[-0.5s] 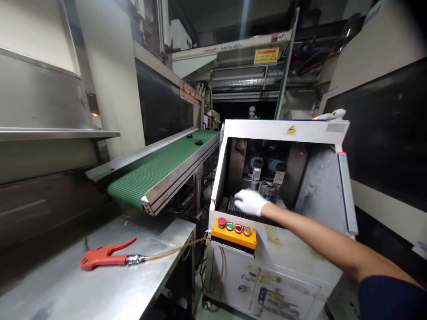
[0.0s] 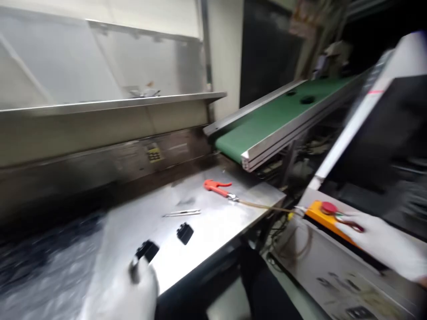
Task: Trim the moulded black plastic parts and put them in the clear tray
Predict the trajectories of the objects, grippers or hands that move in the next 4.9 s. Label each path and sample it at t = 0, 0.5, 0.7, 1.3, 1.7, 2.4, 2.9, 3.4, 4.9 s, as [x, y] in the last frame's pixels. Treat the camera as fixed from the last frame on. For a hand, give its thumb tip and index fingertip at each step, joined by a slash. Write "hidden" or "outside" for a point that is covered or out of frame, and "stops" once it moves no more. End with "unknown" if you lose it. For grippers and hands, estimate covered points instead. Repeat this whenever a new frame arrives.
black moulded plastic part: [185, 233] [185, 233] [185, 233] [173, 250] outside outside outside outside outside
craft knife with pale handle: [182, 213] [182, 213] [182, 213] [182, 213] [182, 222] [220, 235] outside outside outside

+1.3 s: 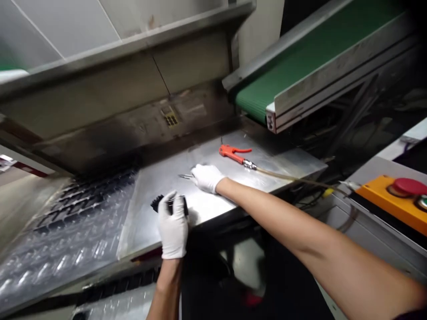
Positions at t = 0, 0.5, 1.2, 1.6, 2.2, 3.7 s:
black moulded plastic part: [179, 206] [191, 302] [201, 306] [200, 289] [209, 299] [208, 305]
craft knife with pale handle: [189, 177] [191, 183] [221, 202] [223, 276] [229, 277] [226, 288]
left hand: [181, 200]/[178, 198] [170, 295]/[187, 283] [213, 304]/[201, 284] [195, 267]/[206, 271] [194, 276]/[212, 275] [191, 285]/[213, 288]
right hand: [190, 182]/[196, 177] [192, 187]/[199, 181] [225, 202]/[236, 210] [227, 289]/[230, 301] [231, 290]/[241, 307] [228, 301]/[237, 319]

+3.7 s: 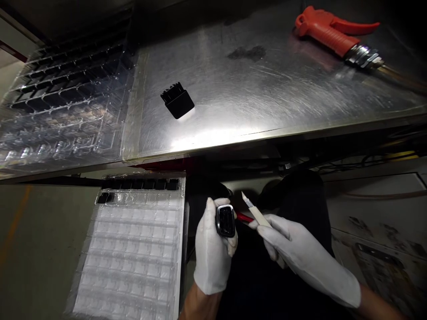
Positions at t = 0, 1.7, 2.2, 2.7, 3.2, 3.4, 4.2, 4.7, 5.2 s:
black moulded plastic part: [225, 220] [228, 108] stops
black moulded plastic part: [177, 100] [177, 100] [166, 84] [198, 204] [209, 227] [212, 222] [232, 249] [242, 244] [235, 236]
craft knife with pale handle: [258, 215] hidden hidden [286, 251] [241, 251] [217, 245] [239, 278] [243, 280] [256, 278]
left hand: [209, 201]/[234, 208] [249, 110]/[232, 73] [191, 76]/[174, 89] [193, 178]/[204, 189] [202, 203]/[216, 214] [195, 204]/[213, 215] [226, 219]/[248, 231] [240, 214]/[253, 233] [232, 207]/[242, 223]

